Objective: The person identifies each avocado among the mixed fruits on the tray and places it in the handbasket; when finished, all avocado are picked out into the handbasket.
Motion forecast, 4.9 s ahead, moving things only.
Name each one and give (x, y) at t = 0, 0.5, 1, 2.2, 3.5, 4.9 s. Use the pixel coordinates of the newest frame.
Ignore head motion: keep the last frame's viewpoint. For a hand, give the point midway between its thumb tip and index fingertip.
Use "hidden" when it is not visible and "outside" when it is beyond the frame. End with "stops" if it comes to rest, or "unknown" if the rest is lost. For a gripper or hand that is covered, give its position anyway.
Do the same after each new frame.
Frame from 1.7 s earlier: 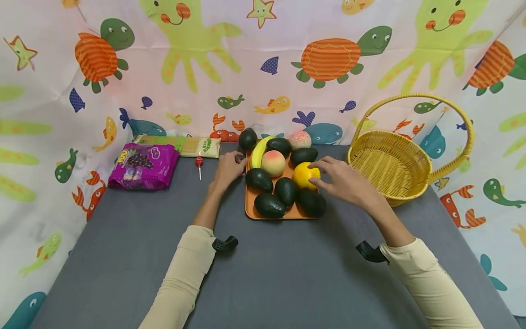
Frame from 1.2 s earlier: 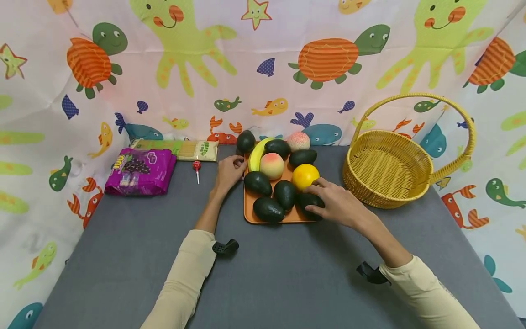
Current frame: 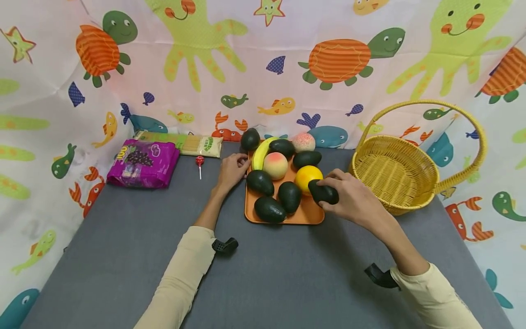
dark green avocado: (324, 192) (354, 163) (380, 146) (386, 154) stops
right hand: (320, 195) (350, 166) (376, 143) (383, 150) (387, 147) (289, 189)

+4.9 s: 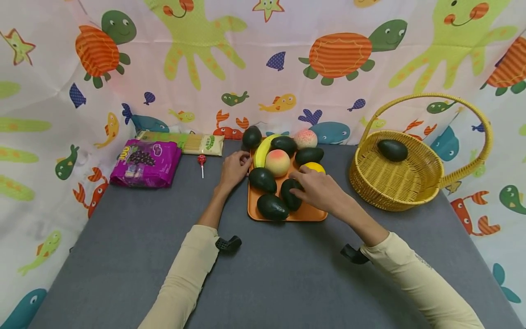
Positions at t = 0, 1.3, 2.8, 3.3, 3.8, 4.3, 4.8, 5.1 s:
dark green avocado: (291, 194) (296, 182) (417, 151) (416, 170) stops
right hand: (291, 187) (290, 178) (411, 145) (413, 164) (413, 158) (413, 154) (393, 151) (373, 146)

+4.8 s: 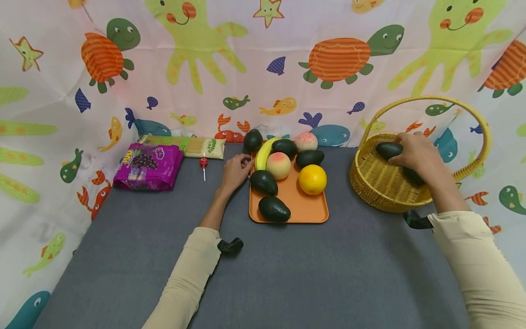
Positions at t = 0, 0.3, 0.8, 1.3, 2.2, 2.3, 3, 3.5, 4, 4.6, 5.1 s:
dark green avocado: (252, 141) (252, 141) (252, 141) (252, 141) (252, 142) (252, 143) (247, 134) (257, 123) (319, 131) (372, 151) (367, 159)
right hand: (393, 153) (372, 148) (328, 156) (289, 172) (248, 130) (245, 134) (242, 133) (253, 123) (312, 127) (366, 147) (364, 152)

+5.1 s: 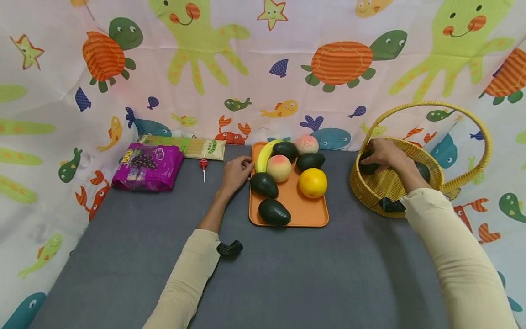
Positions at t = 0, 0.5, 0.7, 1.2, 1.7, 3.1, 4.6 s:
dark green avocado: (369, 163) (372, 164) (386, 175) stops
dark green avocado: (275, 212) (275, 212) (275, 212) (275, 212) (275, 212) (280, 208) (414, 184)
right hand: (365, 156) (368, 154) (367, 151) (358, 146) (312, 165) (272, 210) (408, 174)

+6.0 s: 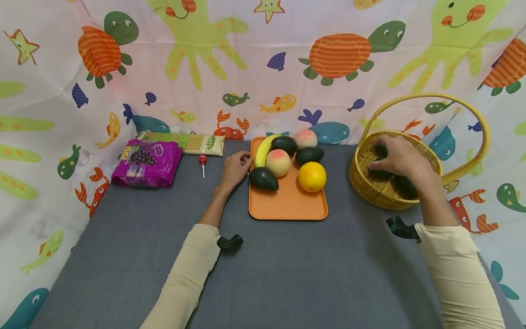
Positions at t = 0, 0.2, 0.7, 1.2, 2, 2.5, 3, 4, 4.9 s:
dark green avocado: (264, 179) (264, 179) (264, 179) (259, 186) (268, 193) (323, 164) (368, 145) (370, 152) (366, 157)
right hand: (372, 157) (344, 157) (277, 168) (258, 185) (265, 199) (316, 167) (362, 149) (372, 153) (342, 147)

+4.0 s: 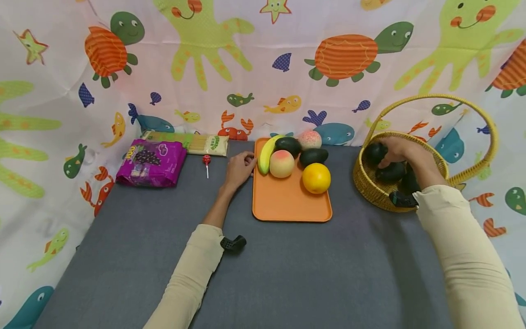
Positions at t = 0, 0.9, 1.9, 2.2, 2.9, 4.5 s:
dark green avocado: (314, 157) (314, 157) (312, 159) (306, 147) (369, 139) (390, 157)
right hand: (377, 154) (347, 148) (306, 153) (307, 137) (370, 132) (373, 156)

